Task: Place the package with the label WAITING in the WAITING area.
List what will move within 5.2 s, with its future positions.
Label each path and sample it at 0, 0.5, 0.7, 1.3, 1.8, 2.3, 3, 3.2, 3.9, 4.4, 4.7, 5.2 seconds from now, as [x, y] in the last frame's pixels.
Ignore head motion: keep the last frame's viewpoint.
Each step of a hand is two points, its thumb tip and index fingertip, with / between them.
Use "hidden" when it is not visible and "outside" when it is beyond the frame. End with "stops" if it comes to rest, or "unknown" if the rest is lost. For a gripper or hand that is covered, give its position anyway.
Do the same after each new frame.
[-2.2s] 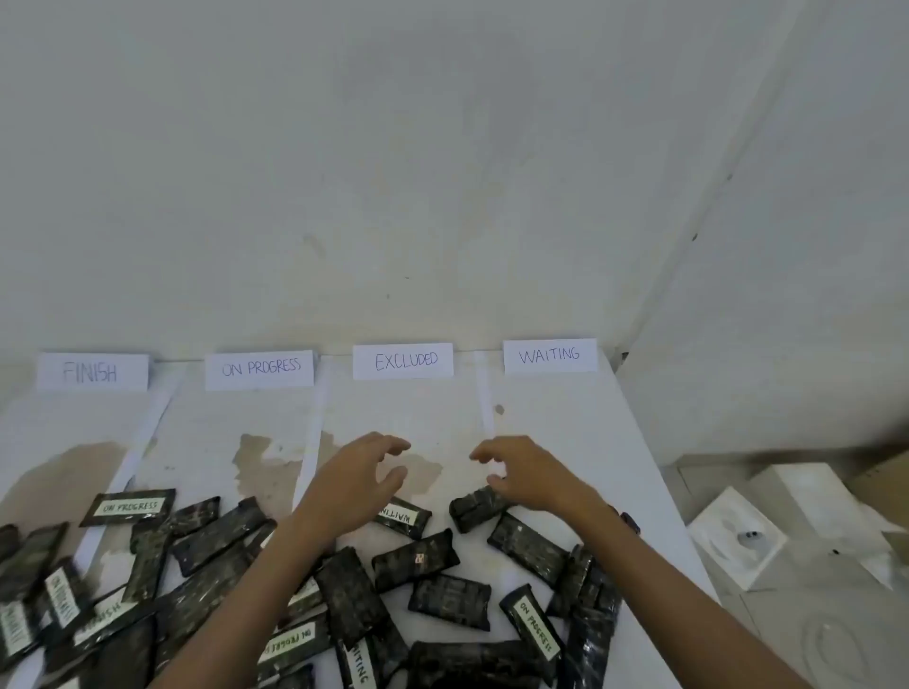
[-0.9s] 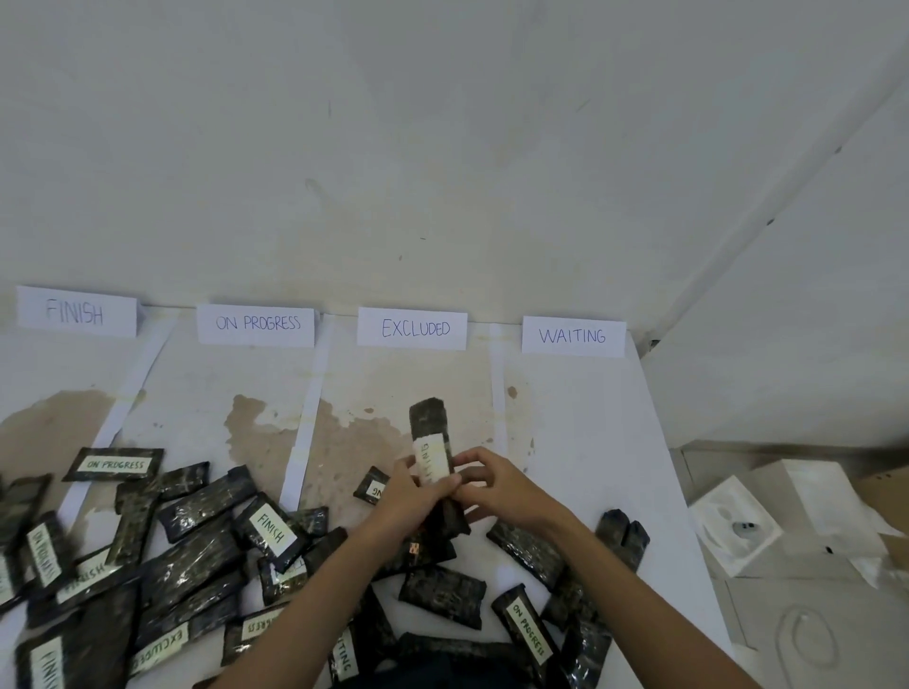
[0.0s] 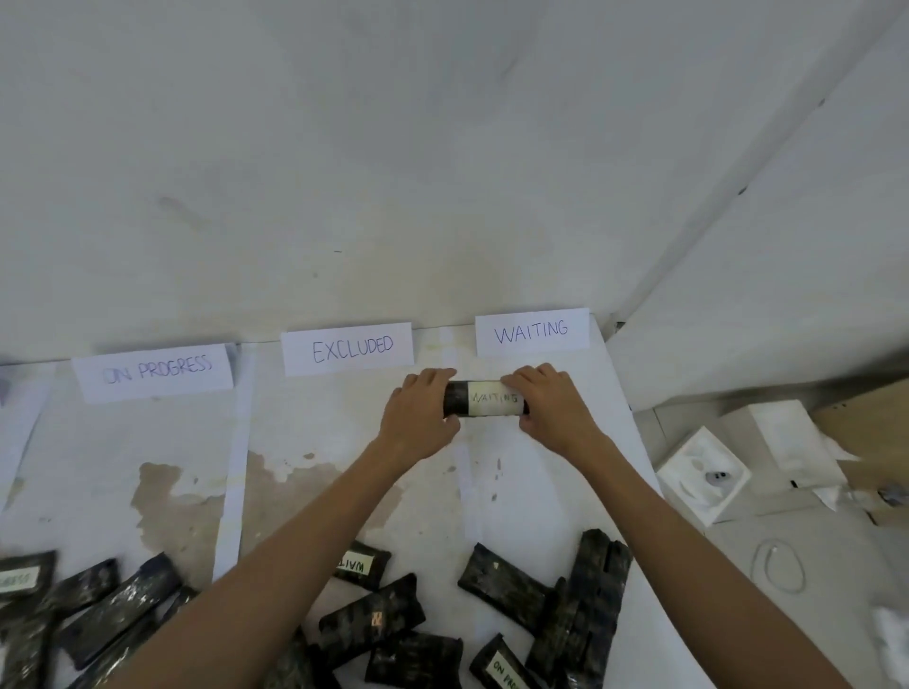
black rolled package labeled WAITING: [490, 399] [496, 370] stops
flat black package labeled EXCLUDED: [506, 587] [506, 587] [506, 587] [506, 587] [495, 586] [483, 578] [416, 593] [412, 540] [399, 402] [394, 395] [388, 385] [390, 385]
left hand: [453, 414]/[451, 369] [443, 393]/[437, 352] [448, 404]/[441, 364] [432, 471]/[429, 429] [424, 571]/[427, 521] [443, 601]/[452, 580] [379, 591]/[393, 557] [356, 547]/[353, 503] [330, 428]/[327, 389] [331, 425]/[328, 390] [332, 422]/[329, 386] [322, 471]/[321, 434]
right hand: [531, 421]/[511, 388] [531, 381]/[510, 358] [530, 384]/[511, 359] [515, 459]/[496, 424] [492, 615]/[491, 552] [482, 595]/[477, 562] [445, 614]/[425, 557] [441, 558]/[423, 508] [415, 417]/[410, 381] [407, 407]/[403, 373] [401, 398]/[400, 364] [384, 431]/[372, 399]

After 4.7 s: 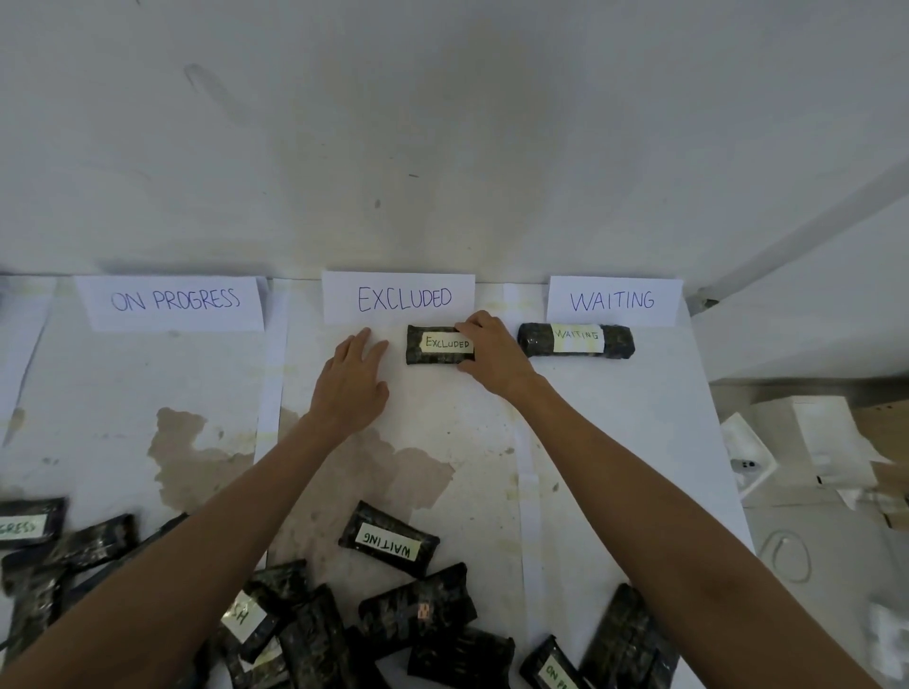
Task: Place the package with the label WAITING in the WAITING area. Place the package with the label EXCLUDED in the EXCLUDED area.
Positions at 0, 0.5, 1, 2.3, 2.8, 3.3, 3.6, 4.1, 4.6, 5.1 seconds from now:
small black package labeled WAITING: [388, 540] [388, 540] [368, 552] [618, 419] [684, 349] [681, 345] stops
large thick black package labeled WAITING: [635, 639] [635, 639] [635, 639] [635, 639] [635, 639] [635, 639] [635, 639] [687, 633] [692, 647] [692, 593]
left hand: [379, 382]/[378, 340] [368, 438]/[367, 395] [343, 509]/[351, 468] [599, 447]/[604, 399] [669, 365]/[673, 332] [661, 367]/[663, 339] [662, 398]/[666, 373] [643, 523]/[643, 489] [655, 604]/[651, 592] [633, 555]/[614, 528]
right hand: [460, 363]/[460, 323] [444, 402]/[430, 362] [373, 564]/[372, 513] [664, 467]/[662, 450] [676, 448]/[673, 431] [673, 450]/[674, 432] [696, 457]/[679, 432] [714, 581]/[678, 551] [730, 641]/[703, 609] [728, 591]/[720, 567]

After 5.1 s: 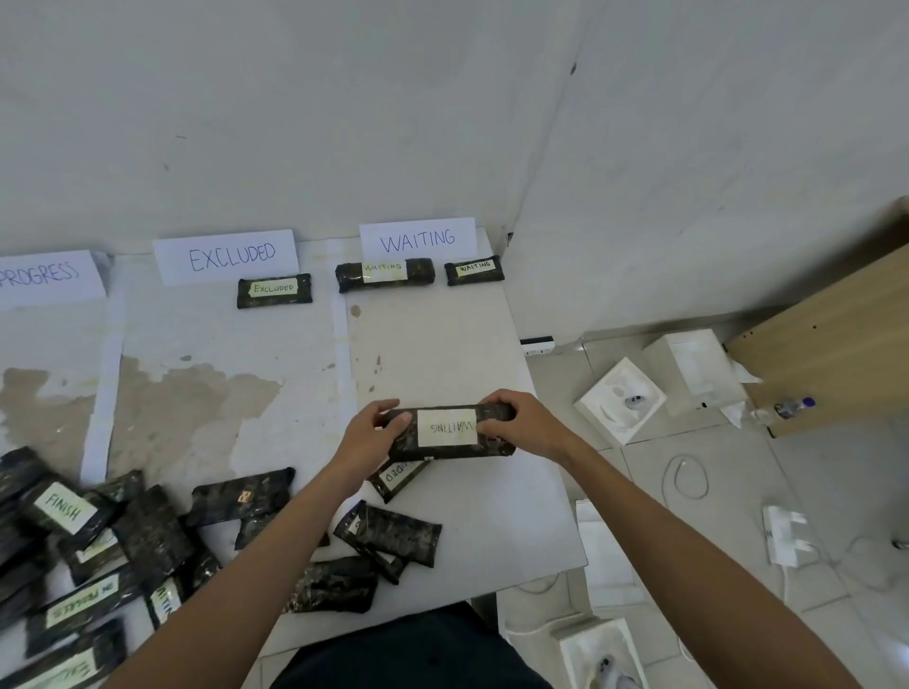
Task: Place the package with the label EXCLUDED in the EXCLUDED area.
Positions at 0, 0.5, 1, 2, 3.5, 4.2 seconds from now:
large thick black package labeled WAITING: [449, 430] [417, 381] [425, 315] [435, 306] stops
narrow black package labeled EXCLUDED: [399, 475] [399, 475] [399, 475] [399, 475] [216, 411] [188, 305]
left hand: [406, 412]/[401, 401] [448, 377]/[407, 373] [433, 330]/[436, 285] [416, 374]/[419, 343] [231, 437]/[219, 398] [174, 320]/[191, 289]
right hand: [479, 426]/[477, 412] [426, 428]/[447, 405] [474, 374]/[475, 351] [454, 408]/[440, 398] [245, 432]/[241, 413] [263, 388]/[263, 365]

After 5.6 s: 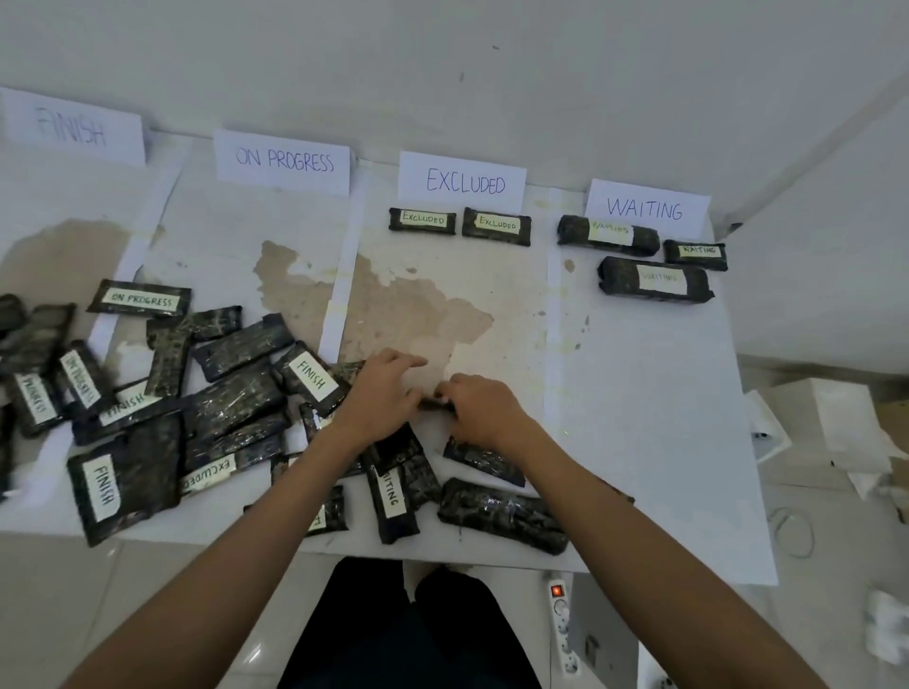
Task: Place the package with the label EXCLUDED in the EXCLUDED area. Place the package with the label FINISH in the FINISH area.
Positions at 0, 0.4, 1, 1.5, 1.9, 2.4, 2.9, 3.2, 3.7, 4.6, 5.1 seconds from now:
black FINISH package with orange sticker: [433, 405] [480, 383] [456, 380] [283, 308] [153, 229] [100, 179] [114, 183] [95, 171] [109, 173] stops
black package labeled ON PROGRESS: [141, 298] [141, 298] [141, 298] [141, 298] [141, 298] [141, 298] [141, 298] [141, 298] [136, 297] [199, 205] [198, 197]
left hand: [416, 386]/[423, 357] [460, 403]/[462, 383] [431, 359]/[431, 351] [255, 305]/[257, 304] [83, 233]/[91, 227] [58, 222]/[42, 196] [77, 222]/[58, 196] [70, 225]/[72, 203] [75, 275]/[84, 251] [137, 226]/[121, 190] [142, 244]/[136, 210]
right hand: [448, 416]/[441, 391] [473, 378]/[470, 369] [444, 369]/[461, 326] [274, 338]/[280, 281] [139, 250]/[144, 204] [94, 190]/[99, 162] [114, 189]/[115, 167] [94, 191]/[90, 164] [130, 312]/[134, 275] [208, 211]/[210, 193] [211, 213]/[203, 192]

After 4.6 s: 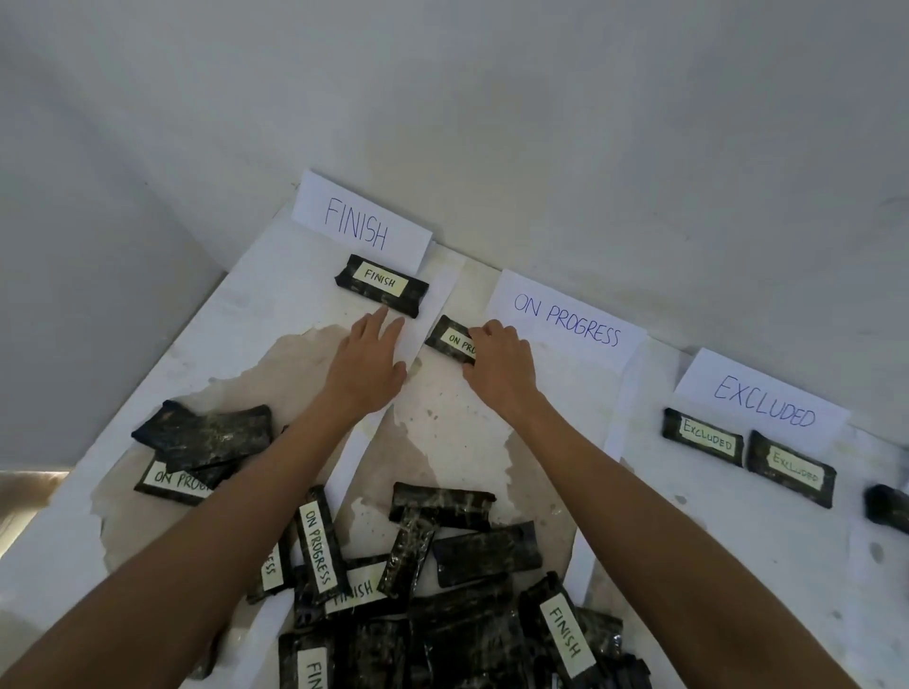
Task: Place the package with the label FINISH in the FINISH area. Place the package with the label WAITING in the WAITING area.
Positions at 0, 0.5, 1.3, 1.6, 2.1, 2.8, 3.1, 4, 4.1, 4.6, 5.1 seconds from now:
narrow black package labeled FINISH: [442, 506] [442, 506] [456, 493] [479, 482] [495, 498] [380, 406] [320, 303] [293, 247] [291, 248] [300, 251] [300, 251]
short flat black package labeled WAITING: [220, 435] [220, 435] [220, 435] [220, 435] [220, 435] [220, 435] [220, 435] [220, 435] [220, 435] [220, 435] [203, 406]
left hand: [401, 360]/[395, 314] [407, 390]/[408, 346] [388, 518]/[389, 467] [436, 529]/[438, 477] [458, 529]/[461, 513] [356, 423]/[363, 411] [264, 337]/[270, 322] [245, 328]/[250, 298] [244, 330]/[251, 290] [193, 387]/[212, 353] [148, 419]/[165, 384]
right hand: [472, 358]/[475, 333] [478, 365]/[472, 335] [452, 522]/[457, 475] [470, 515]/[474, 472] [493, 507]/[501, 471] [372, 434]/[386, 388] [319, 329]/[327, 293] [298, 262]/[298, 240] [295, 265]/[296, 241] [205, 416]/[213, 370] [220, 394]/[215, 382]

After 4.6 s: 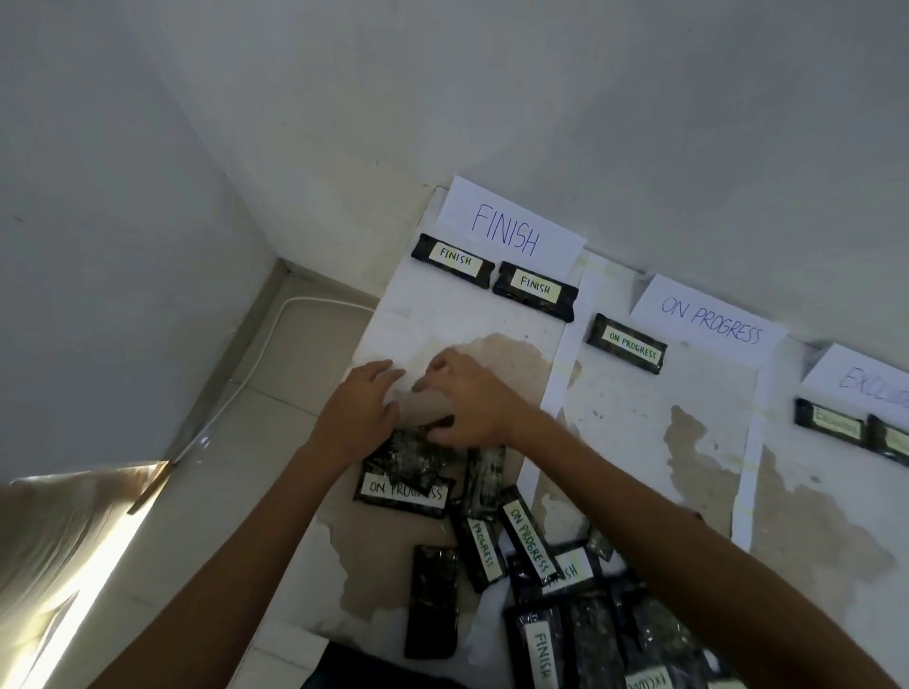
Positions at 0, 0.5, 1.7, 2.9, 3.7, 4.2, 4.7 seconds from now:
short flat black package labeled WAITING: [420, 448] [425, 423] [661, 548] outside outside outside outside
left hand: [392, 401]/[398, 367] [385, 438]/[388, 404] [600, 563]/[589, 494] outside outside outside outside
right hand: [427, 432]/[416, 386] [445, 412]/[431, 400] [658, 586]/[661, 514] outside outside outside outside

